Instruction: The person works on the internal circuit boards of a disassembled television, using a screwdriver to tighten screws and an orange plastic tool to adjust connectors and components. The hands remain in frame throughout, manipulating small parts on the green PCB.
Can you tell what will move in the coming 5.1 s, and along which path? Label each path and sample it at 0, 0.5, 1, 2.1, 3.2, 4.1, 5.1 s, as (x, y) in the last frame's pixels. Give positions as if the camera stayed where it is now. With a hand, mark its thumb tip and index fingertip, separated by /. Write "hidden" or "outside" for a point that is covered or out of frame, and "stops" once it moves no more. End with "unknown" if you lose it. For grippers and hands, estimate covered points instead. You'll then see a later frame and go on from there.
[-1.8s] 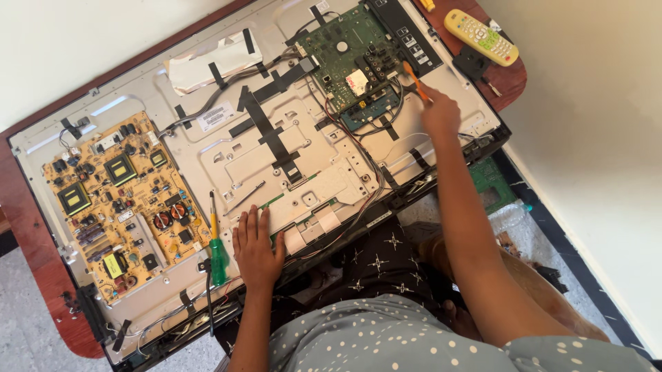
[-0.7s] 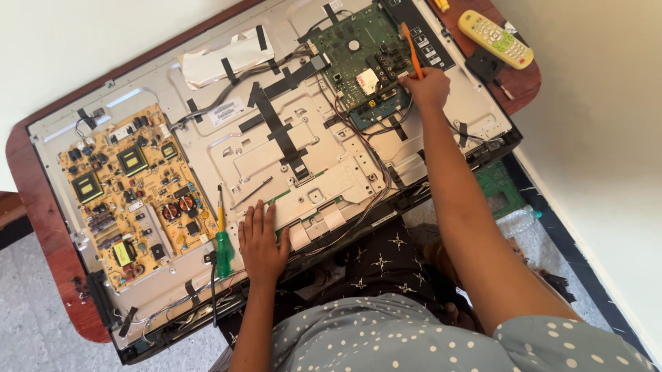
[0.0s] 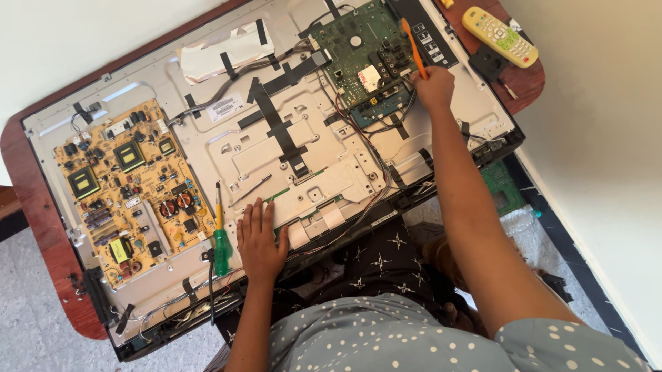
orange toothbrush: (416, 52) (403, 55) (387, 83) (370, 105) (399, 124) (408, 122) (369, 121)
right hand: (412, 76)/(416, 76) (414, 76)/(416, 74) (390, 104)/(397, 100) (385, 120)/(392, 121) (416, 137)/(409, 126) (424, 137)/(416, 125) (382, 135)/(377, 124)

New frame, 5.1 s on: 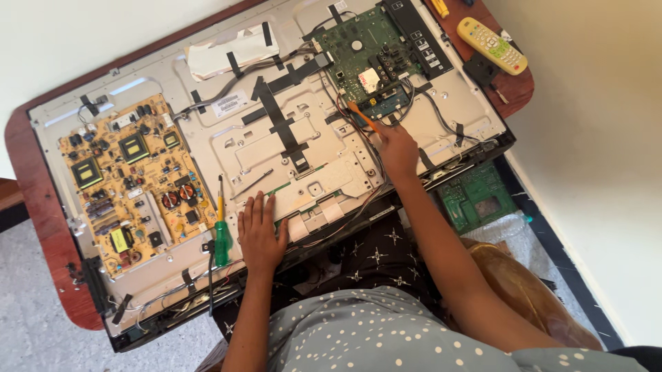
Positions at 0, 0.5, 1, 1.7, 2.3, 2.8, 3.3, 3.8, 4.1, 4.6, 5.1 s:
orange toothbrush: (368, 120) (367, 123) (392, 120) (436, 99) (379, 101) (363, 111) (400, 106) (403, 140) (407, 134) (413, 108) (417, 117)
right hand: (381, 134)/(376, 124) (380, 137)/(377, 127) (403, 132)/(400, 121) (424, 119)/(433, 118) (376, 123)/(387, 122) (382, 121)/(388, 122) (405, 119)/(412, 111) (405, 153)/(410, 146) (411, 149)/(415, 141) (427, 141)/(418, 115) (427, 148)/(420, 121)

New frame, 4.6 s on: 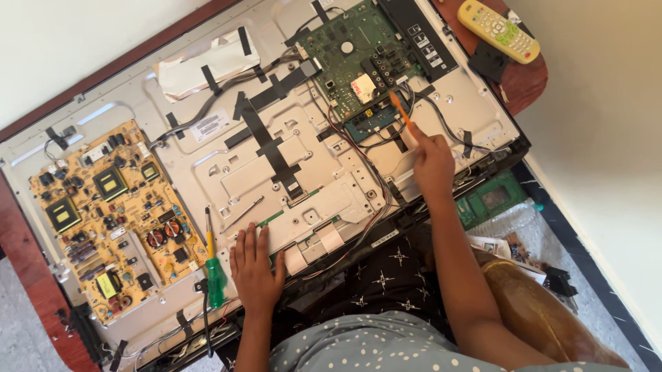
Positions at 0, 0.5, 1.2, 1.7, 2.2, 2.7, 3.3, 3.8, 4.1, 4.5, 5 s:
orange toothbrush: (407, 119) (412, 127) (370, 134) (356, 108) (352, 96) (357, 109) (348, 92) (331, 90) (342, 89) (350, 72) (372, 46)
right hand: (424, 153)/(412, 127) (424, 159)/(415, 132) (397, 154)/(384, 139) (373, 132)/(363, 115) (369, 116)/(358, 102) (376, 132)/(364, 114) (362, 106)/(354, 93) (348, 107)/(333, 90) (359, 106)/(346, 91) (362, 95)/(356, 74) (377, 81)/(365, 44)

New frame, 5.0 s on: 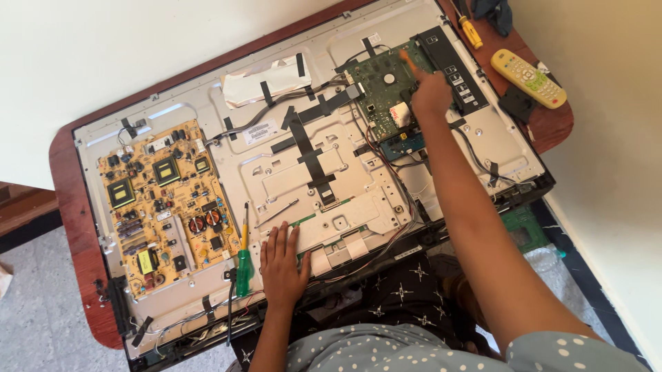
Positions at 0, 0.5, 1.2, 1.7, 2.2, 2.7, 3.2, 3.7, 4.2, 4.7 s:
orange toothbrush: (413, 67) (380, 79) (401, 68) (419, 55) (454, 87) (429, 72) (416, 86) (391, 119) (389, 130) (385, 120)
right hand: (414, 101)/(406, 66) (404, 92)/(388, 77) (424, 92)/(405, 72) (436, 77)/(425, 56) (469, 104)/(458, 90) (433, 95)/(421, 77) (420, 105)/(416, 87) (401, 143)/(395, 123) (402, 157)/(395, 135) (400, 149)/(389, 125)

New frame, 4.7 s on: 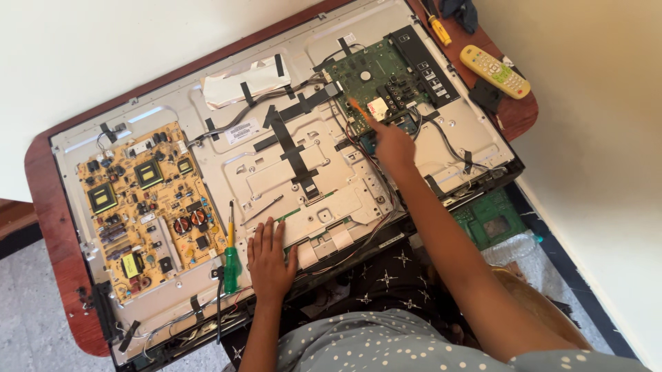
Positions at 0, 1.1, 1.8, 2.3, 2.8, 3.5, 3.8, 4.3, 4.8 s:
orange toothbrush: (366, 116) (374, 112) (377, 108) (408, 88) (410, 97) (437, 99) (409, 76) (430, 106) (444, 144)
right hand: (382, 144)/(371, 121) (388, 132)/(379, 116) (399, 123)/(386, 108) (424, 108)/(414, 91) (422, 115)/(414, 99) (451, 110)/(444, 97) (424, 95)/(414, 77) (442, 129)/(436, 111) (455, 165)/(450, 147)

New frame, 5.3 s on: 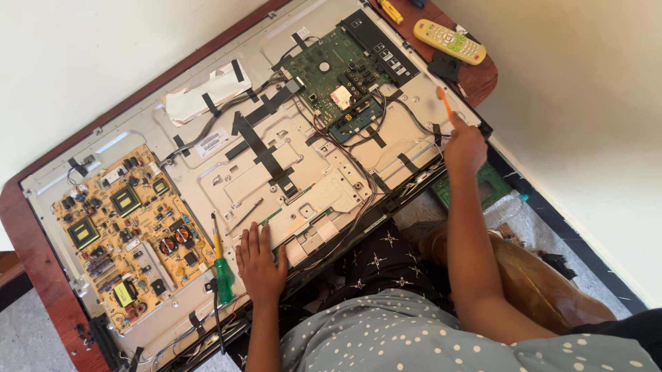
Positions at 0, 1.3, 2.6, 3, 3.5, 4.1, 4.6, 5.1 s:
orange toothbrush: (448, 107) (452, 138) (439, 124) (432, 133) (473, 110) (471, 125) (464, 95) (303, 165)
left hand: (281, 246)/(264, 225) (281, 245)/(264, 225) (281, 244)/(264, 224) (281, 244)/(265, 224) (281, 244)/(263, 225) (281, 244)/(264, 224) (282, 244)/(265, 224) (225, 257)/(208, 248)
right hand: (452, 133)/(449, 115) (465, 160)/(459, 144) (453, 148)/(446, 135) (456, 146)/(443, 133) (473, 128)/(469, 116) (484, 139)/(478, 126) (465, 127)/(462, 111) (321, 173)/(316, 163)

